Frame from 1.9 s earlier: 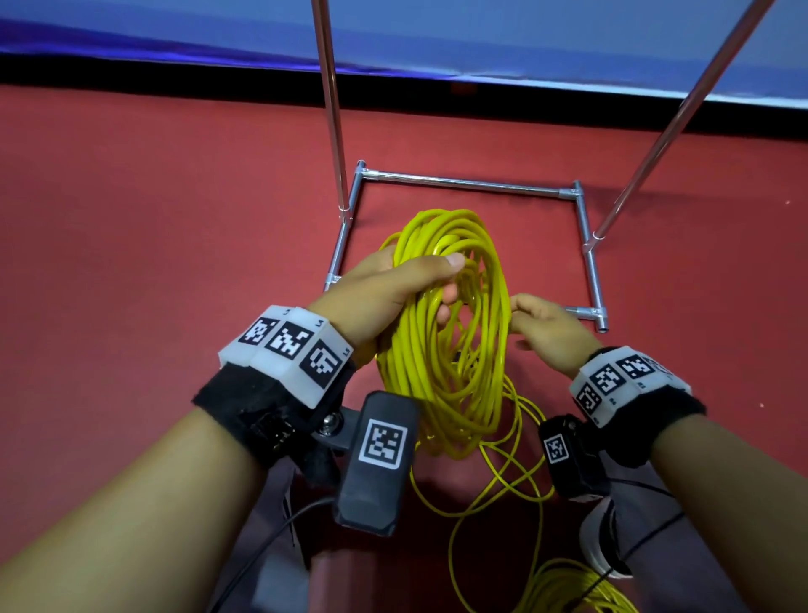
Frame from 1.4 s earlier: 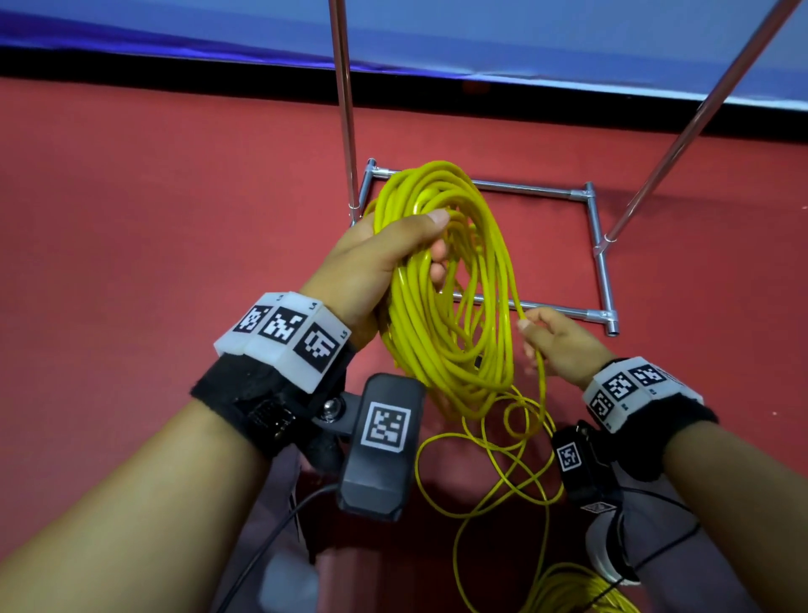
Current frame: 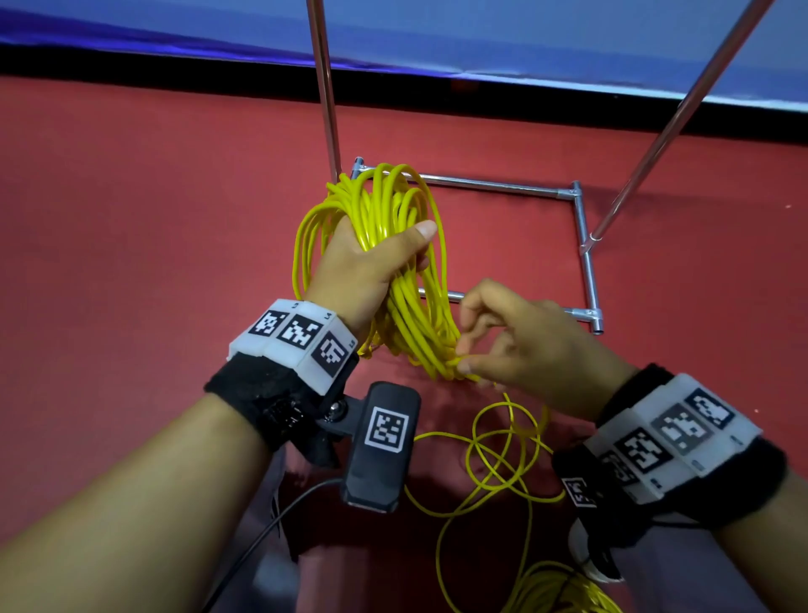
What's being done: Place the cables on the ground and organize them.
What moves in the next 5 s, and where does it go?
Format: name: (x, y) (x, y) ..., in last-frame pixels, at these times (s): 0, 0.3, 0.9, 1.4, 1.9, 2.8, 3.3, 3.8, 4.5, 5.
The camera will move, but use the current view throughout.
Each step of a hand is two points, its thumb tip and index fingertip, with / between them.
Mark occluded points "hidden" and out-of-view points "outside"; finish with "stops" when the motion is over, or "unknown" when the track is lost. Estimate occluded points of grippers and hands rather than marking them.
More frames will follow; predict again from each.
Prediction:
coiled yellow cable: (394, 272) (394, 278) (424, 295) (418, 293) (398, 298) (393, 291) (445, 336) (427, 321) (408, 309) (387, 294)
left hand: (430, 222)/(419, 227) (432, 232)/(422, 237) (465, 273)/(450, 272) (464, 302)/(444, 265) (444, 285)/(417, 267) (436, 255)/(417, 257) (497, 331)/(490, 294) (457, 322)/(456, 281) (442, 254)/(429, 267) (428, 242)/(424, 261)
right hand: (456, 362)/(465, 337) (479, 375)/(478, 324) (500, 304)/(483, 274) (486, 296)/(502, 269) (486, 300)/(470, 311) (461, 372)/(441, 359) (455, 348)/(522, 282) (507, 324)/(504, 323) (521, 359)/(513, 374) (450, 352)/(436, 350)

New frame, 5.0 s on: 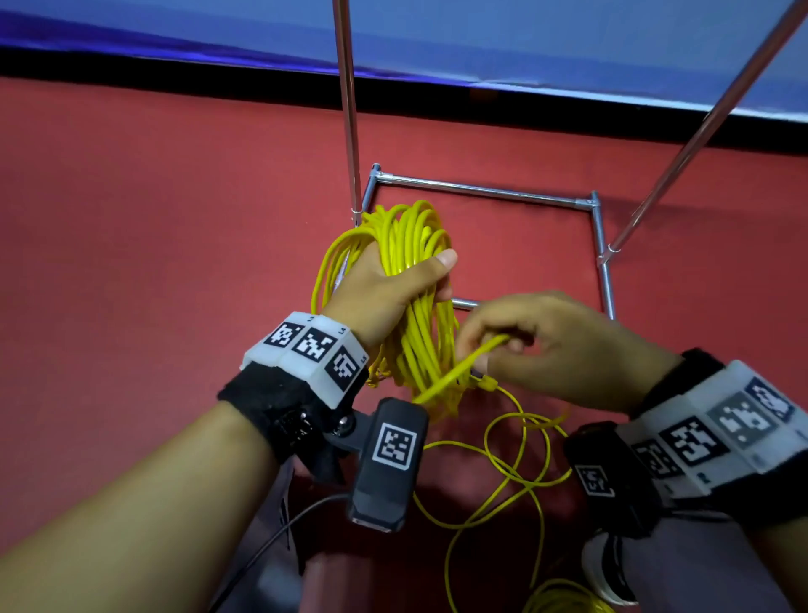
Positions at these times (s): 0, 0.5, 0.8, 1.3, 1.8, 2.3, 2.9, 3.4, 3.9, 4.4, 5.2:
coiled yellow cable: (410, 303) (457, 332) (454, 334) (458, 346) (466, 343) (435, 306) (430, 283) (441, 299) (452, 318) (404, 301) (401, 281)
left hand: (453, 252)/(449, 270) (515, 358)/(506, 293) (478, 324)/(477, 294) (496, 314)/(494, 310) (493, 294)/(490, 308) (462, 261)/(449, 268) (450, 229)/(446, 238) (484, 310)/(464, 269) (484, 309)/(479, 291) (444, 278)/(428, 258) (442, 249)/(429, 227)
right hand: (474, 364)/(459, 361) (470, 324)/(545, 275) (515, 336)/(516, 330) (526, 258)/(534, 255) (541, 298)/(545, 299) (531, 328)/(525, 331) (535, 377)/(532, 374) (527, 345)/(522, 342) (531, 305)/(546, 314) (580, 284)/(571, 280) (528, 398)/(480, 404)

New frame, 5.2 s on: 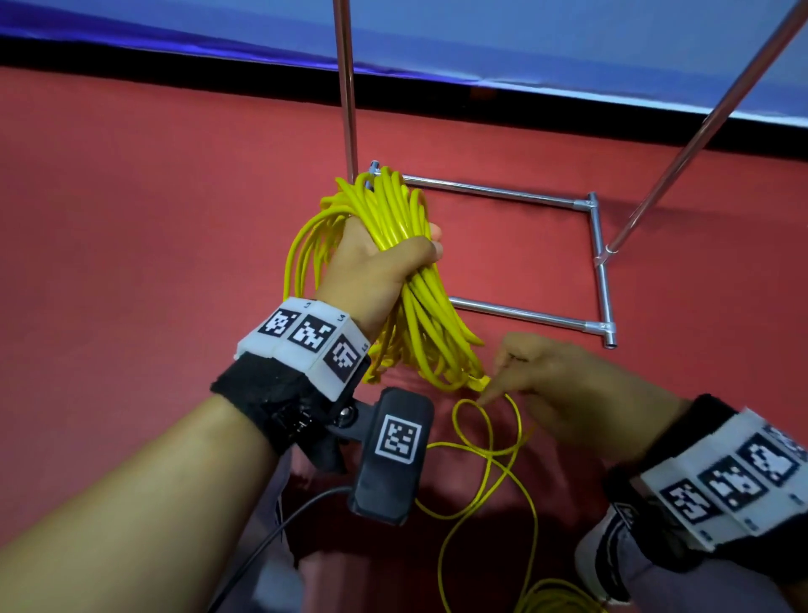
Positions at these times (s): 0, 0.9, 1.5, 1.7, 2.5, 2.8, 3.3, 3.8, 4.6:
coiled yellow cable: (398, 278) (422, 298) (454, 316) (460, 331) (457, 326) (472, 337) (453, 341) (469, 377) (490, 388)
left hand: (440, 246)/(427, 224) (465, 243)/(461, 253) (522, 300)/(491, 293) (517, 353)/(497, 309) (514, 315)/(485, 297) (506, 303)/(504, 307) (493, 328)/(481, 319) (478, 387)/(480, 375) (486, 382)/(468, 340)
right hand: (525, 398)/(476, 404) (496, 369)/(486, 349) (504, 325)/(517, 286) (490, 334)/(506, 308) (535, 290)/(521, 288) (516, 280)/(514, 276) (544, 263)/(545, 249) (501, 388)/(471, 276) (510, 376)/(496, 318)

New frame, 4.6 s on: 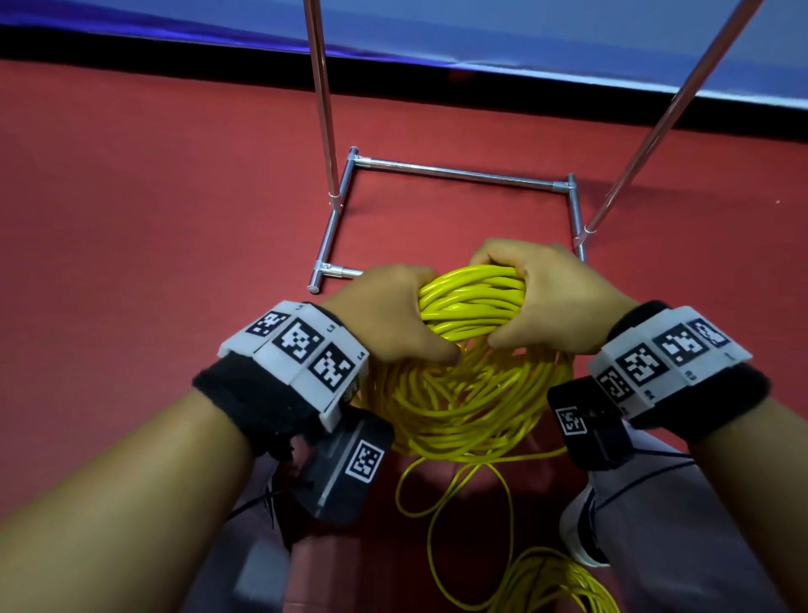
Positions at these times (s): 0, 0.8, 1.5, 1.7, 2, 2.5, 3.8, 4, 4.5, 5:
coiled yellow cable: (467, 360) (404, 304) (376, 285) (366, 254) (372, 277) (387, 292) (415, 298) (400, 286) (408, 301) (418, 312)
left hand: (464, 355)/(444, 314) (401, 277)/(390, 264) (358, 248)/(352, 244) (341, 220)/(337, 221) (366, 240)/(355, 244) (410, 245)/(390, 254) (421, 240)/(418, 253) (416, 231)/(407, 240) (450, 264)/(420, 258) (485, 264)/(452, 271)
right hand: (486, 348)/(471, 292) (520, 324)/(493, 279) (515, 345)/(512, 350) (514, 371)/(512, 382) (532, 288)/(527, 298) (492, 322)/(505, 331) (531, 319)/(526, 335) (474, 348)/(494, 365) (532, 225)/(490, 266) (493, 242)/(465, 237)

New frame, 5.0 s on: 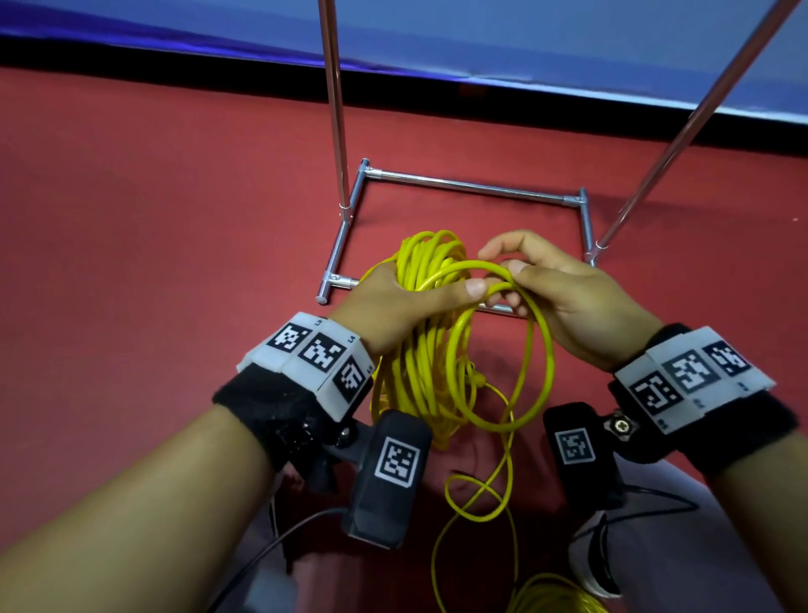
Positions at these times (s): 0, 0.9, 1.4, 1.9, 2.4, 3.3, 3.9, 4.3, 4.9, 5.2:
coiled yellow cable: (429, 335) (413, 332) (440, 333) (439, 347) (437, 346) (445, 346) (439, 342) (437, 348) (409, 308) (411, 310)
left hand: (500, 290)/(465, 292) (472, 315)/(439, 282) (478, 310)/(445, 279) (478, 334)/(473, 303) (491, 334)/(469, 296) (487, 329)/(482, 309) (489, 316)/(460, 291) (483, 329)/(469, 301) (431, 252)/(418, 260) (454, 280)/(428, 259)
right hand: (507, 265)/(479, 260) (529, 279)/(518, 281) (517, 325)/(510, 336) (481, 276)/(459, 272) (474, 299)/(463, 293) (505, 306)/(507, 306) (510, 313)/(504, 308) (492, 281)/(488, 279) (503, 393)/(498, 389) (528, 318)/(521, 315)

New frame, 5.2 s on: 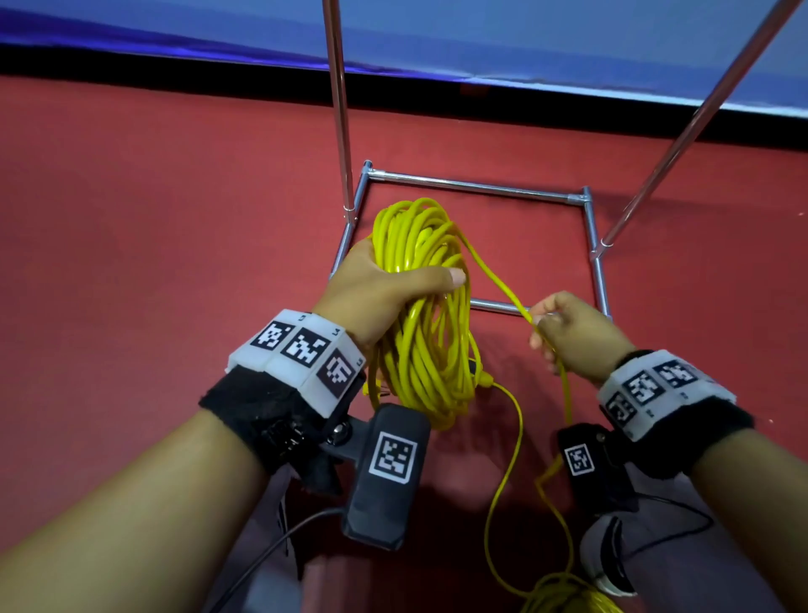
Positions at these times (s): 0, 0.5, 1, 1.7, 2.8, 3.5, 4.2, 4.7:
coiled yellow cable: (423, 311) (439, 314) (467, 321) (395, 299) (430, 302) (462, 321) (461, 330) (467, 344)
left hand: (469, 281)/(440, 260) (514, 280)/(460, 277) (525, 317)/(482, 259) (436, 272)/(409, 258) (477, 267)/(451, 252) (509, 288)/(479, 276) (487, 327)/(471, 275) (521, 331)/(507, 284)
right hand: (538, 317)/(531, 315) (507, 348)/(479, 337) (513, 331)/(519, 315) (556, 343)/(557, 337) (522, 407)/(493, 426) (514, 338)/(525, 314) (548, 314)/(546, 321) (515, 267)/(502, 268)

